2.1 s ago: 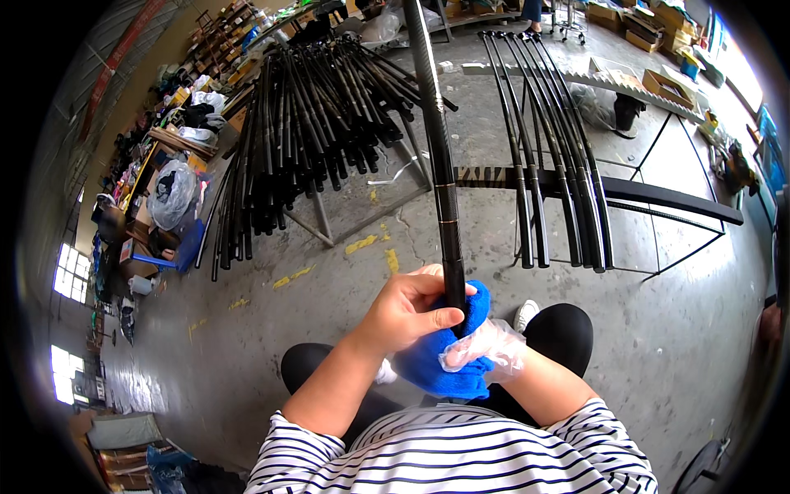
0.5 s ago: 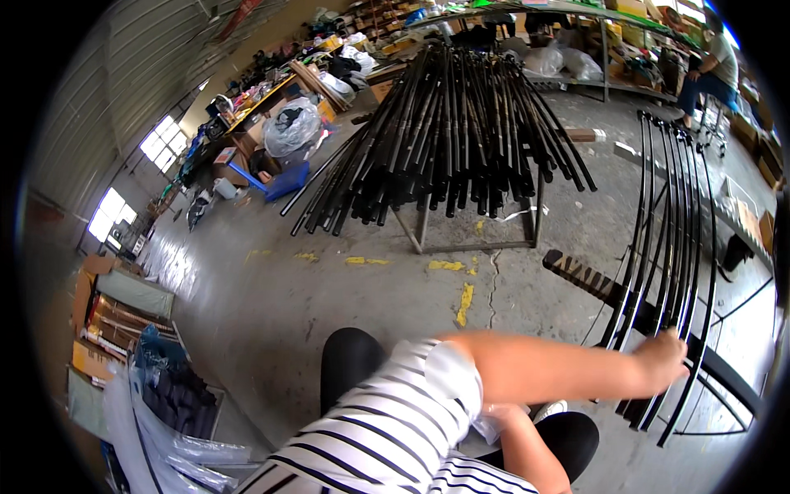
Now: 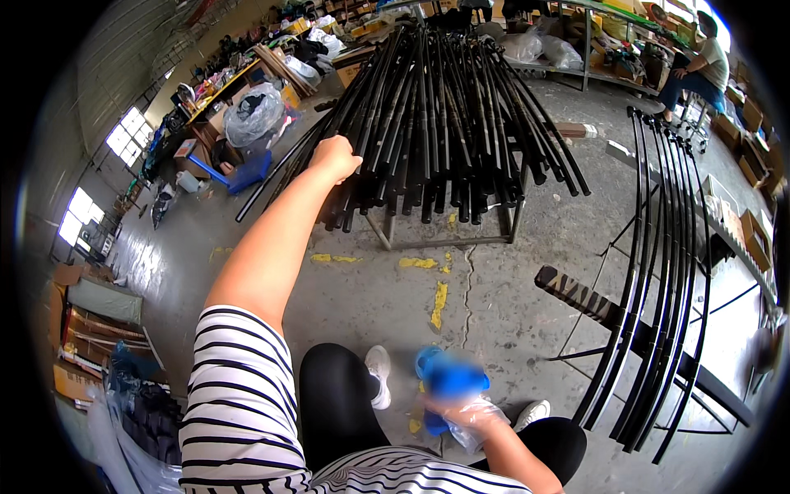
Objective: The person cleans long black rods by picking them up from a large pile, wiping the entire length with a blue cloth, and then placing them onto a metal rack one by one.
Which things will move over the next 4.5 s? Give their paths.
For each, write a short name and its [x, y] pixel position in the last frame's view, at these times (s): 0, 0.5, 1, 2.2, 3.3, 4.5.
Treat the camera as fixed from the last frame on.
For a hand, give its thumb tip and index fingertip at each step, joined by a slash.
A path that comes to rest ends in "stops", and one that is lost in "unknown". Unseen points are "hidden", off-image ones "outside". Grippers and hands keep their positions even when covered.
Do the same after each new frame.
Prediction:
blue cloth: [454, 385] [449, 385] [460, 380] [755, 182] [373, 463] [463, 443]
long black rod: [367, 89] [363, 93] [315, 84] [424, 424] [726, 216] [674, 176]
left hand: [355, 159]/[346, 157] [363, 136]/[353, 151] [328, 159]/[320, 178] [269, 423]/[265, 425] [402, 478]/[409, 462] [549, 438]/[520, 426]
right hand: [423, 404]/[433, 398] [418, 398]/[427, 398] [433, 379]/[442, 370] unknown

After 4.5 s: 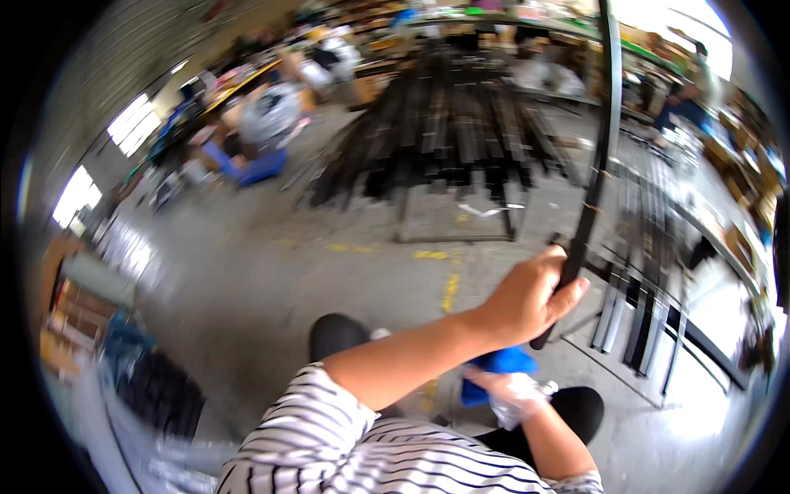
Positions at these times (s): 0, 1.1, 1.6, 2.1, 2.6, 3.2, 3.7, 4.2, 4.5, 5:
blue cloth: [499, 370] hidden [470, 344] [463, 343] [465, 339] [479, 337] [487, 339] stops
long black rod: [607, 130] [658, 233] hidden hidden hidden hidden hidden hidden hidden hidden
long black rod: hidden hidden hidden [332, 142] [325, 133] [262, 67] [210, 82] [210, 86] [208, 93] [144, 158]
left hand: [580, 287]/[556, 295] [663, 360]/[659, 360] [461, 275]/[455, 281] [324, 197]/[315, 194] [326, 166]/[321, 176] [342, 129]/[345, 126] [324, 132]/[318, 137] [335, 165]/[321, 143] [315, 185]/[312, 152] [220, 199]/[224, 192]
right hand: [467, 369]/[470, 346] [483, 351]/[484, 342] [446, 350]/[455, 352] [442, 348]/[454, 351] [444, 342]/[453, 348] [453, 341]/[464, 351] [461, 342]/[471, 345] [459, 342]/[469, 347] [459, 341]/[471, 346] [466, 345]/[476, 352]

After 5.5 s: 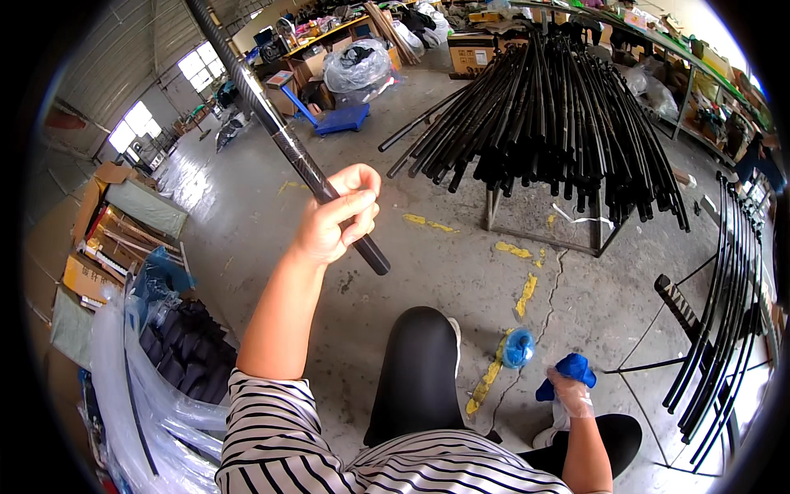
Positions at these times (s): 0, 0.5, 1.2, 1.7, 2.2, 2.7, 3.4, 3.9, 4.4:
blue cloth: [570, 373] [569, 373] [574, 374] [580, 370] [722, 269] hidden [739, 302] [548, 395] [540, 414]
long black rod: [257, 99] [316, 114] [361, 95] [467, 68] [671, 301] [594, 384] [657, 364] [727, 230] [723, 226]
left hand: [367, 188]/[367, 189] [350, 165]/[361, 175] [338, 153]/[375, 172] [461, 257]/[461, 268] [413, 407]/[408, 404] [353, 369]/[345, 363] [433, 419]/[414, 410] [522, 434]/[535, 414] [530, 407]/[540, 386]
right hand: [550, 371]/[558, 380] [552, 371]/[557, 377] [557, 371]/[561, 377] [568, 362]/[568, 367] [749, 276]/[737, 258] unknown

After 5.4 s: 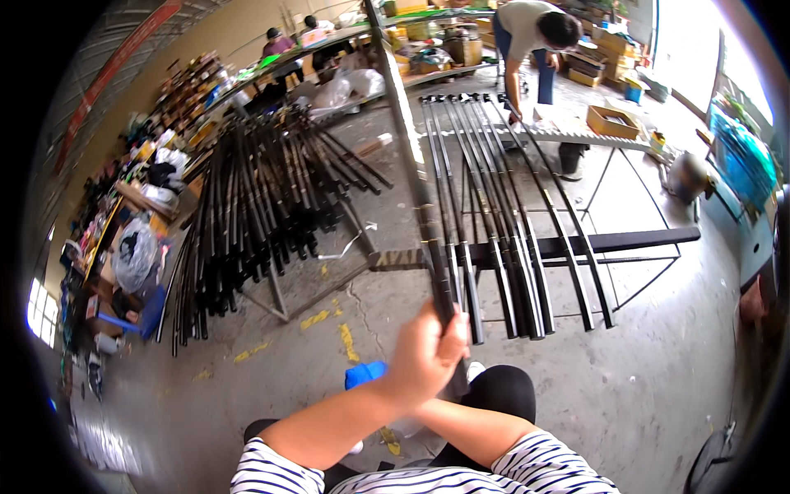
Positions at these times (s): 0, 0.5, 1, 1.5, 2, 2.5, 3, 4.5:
blue cloth: [367, 375] [366, 367] [369, 374] [360, 365] [365, 358] [315, 259] [393, 155] [284, 462]
long black rod: [410, 154] [523, 199] hidden hidden hidden hidden hidden hidden
long black rod: hidden hidden hidden [246, 180] [220, 196] [335, 336] [344, 359] [304, 190]
left hand: [464, 316]/[460, 322] [563, 274]/[547, 294] [399, 218]/[387, 226] [263, 224]/[261, 230] [260, 308]/[261, 314] outside outside [334, 467]/[326, 454]
right hand: [347, 398]/[349, 387] [347, 387]/[350, 378] [342, 389]/[353, 388] [332, 377]/[350, 390] [344, 357]/[351, 359] [363, 230]/[321, 230] [399, 95]/[407, 122] [256, 453]/[266, 451]

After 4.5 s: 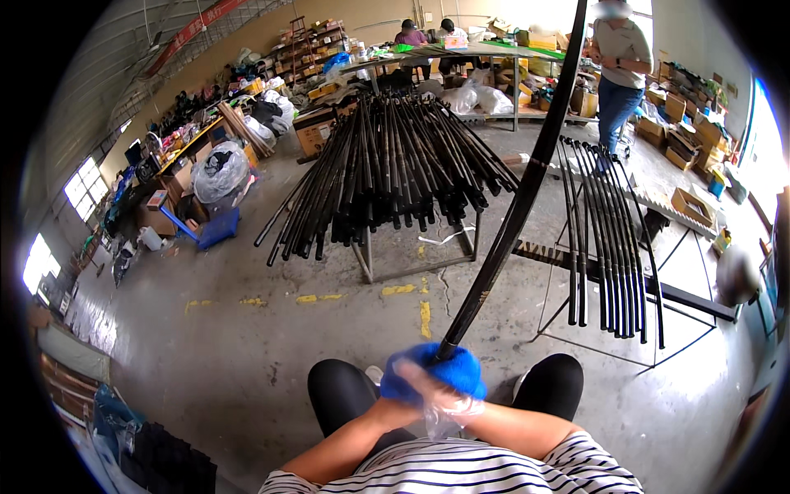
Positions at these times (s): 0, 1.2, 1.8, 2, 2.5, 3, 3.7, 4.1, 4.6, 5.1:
blue cloth: [432, 374] [462, 350] [449, 330] [450, 327] [452, 327] [446, 332] [463, 350] stops
long black rod: [537, 167] [374, 110] [595, 219] [617, 227] [617, 226] hidden hidden hidden hidden hidden
left hand: [433, 405]/[428, 392] [455, 315]/[451, 315] [594, 285]/[575, 293] [619, 287]/[601, 294] [632, 289]/[615, 298] [546, 316]/[551, 293] [466, 364]/[468, 345] [455, 374]/[456, 358] [446, 383]/[445, 368] [442, 387]/[440, 373]
right hand: [408, 360]/[409, 363] [426, 371]/[428, 368] [437, 350]/[435, 337] [437, 352]/[436, 339] [441, 356]/[439, 343] [441, 357]/[438, 345] [442, 365]/[442, 355] stops

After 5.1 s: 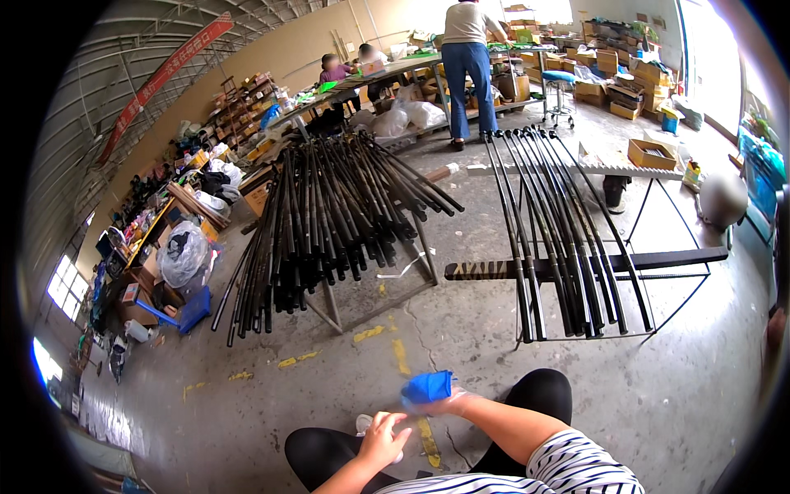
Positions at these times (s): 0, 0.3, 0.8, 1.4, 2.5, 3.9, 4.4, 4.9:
blue cloth: [428, 388] [428, 389] [426, 389] [396, 402] [383, 333] [409, 337] stops
left hand: [410, 432]/[405, 418] [411, 432]/[405, 418] [393, 422]/[384, 412] [363, 399]/[374, 384] [423, 343]/[407, 323] unknown
right hand: [411, 404]/[414, 398] [414, 403]/[420, 400] [404, 406]/[405, 403] [377, 430]/[375, 414] [419, 320]/[397, 327] [434, 302]/[395, 312] [429, 304]/[398, 314] [443, 299]/[409, 308]

